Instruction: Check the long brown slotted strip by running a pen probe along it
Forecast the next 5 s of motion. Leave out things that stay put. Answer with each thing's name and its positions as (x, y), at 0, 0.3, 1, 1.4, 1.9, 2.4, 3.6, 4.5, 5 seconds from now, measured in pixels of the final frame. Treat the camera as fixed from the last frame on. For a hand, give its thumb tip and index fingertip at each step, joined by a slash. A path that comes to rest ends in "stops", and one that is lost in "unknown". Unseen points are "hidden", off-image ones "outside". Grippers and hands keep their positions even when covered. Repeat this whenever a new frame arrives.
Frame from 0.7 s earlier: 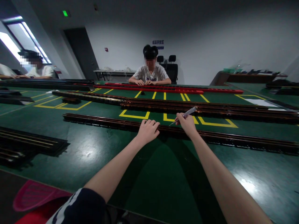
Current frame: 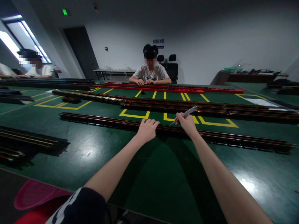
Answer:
long brown slotted strip: (167, 130) (167, 130) (166, 130) (166, 130) (166, 131) (167, 130) (159, 129) (153, 128) (152, 128)

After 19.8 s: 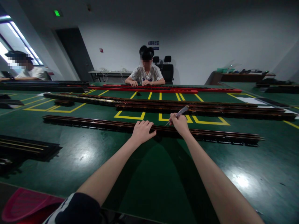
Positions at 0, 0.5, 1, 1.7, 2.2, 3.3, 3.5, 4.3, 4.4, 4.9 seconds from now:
long brown slotted strip: (147, 129) (144, 128) (139, 127) stops
left hand: (156, 130)/(154, 125) (152, 129)/(152, 123) (148, 128)/(152, 123) (148, 128)/(154, 124) (150, 128)/(154, 123) (154, 130)/(154, 124) (154, 130)/(154, 124) (155, 131)/(154, 124) stops

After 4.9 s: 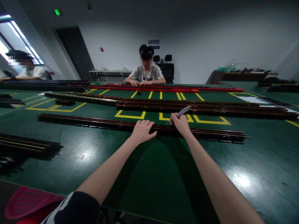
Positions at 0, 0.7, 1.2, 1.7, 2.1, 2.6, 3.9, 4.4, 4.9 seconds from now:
long brown slotted strip: (139, 127) (138, 127) (134, 126) (131, 125) stops
left hand: (157, 131)/(154, 124) (157, 129)/(155, 124) (153, 127)/(155, 123) (151, 127)/(155, 123) (150, 127)/(155, 123) (150, 127)/(155, 123) (155, 128)/(155, 123) stops

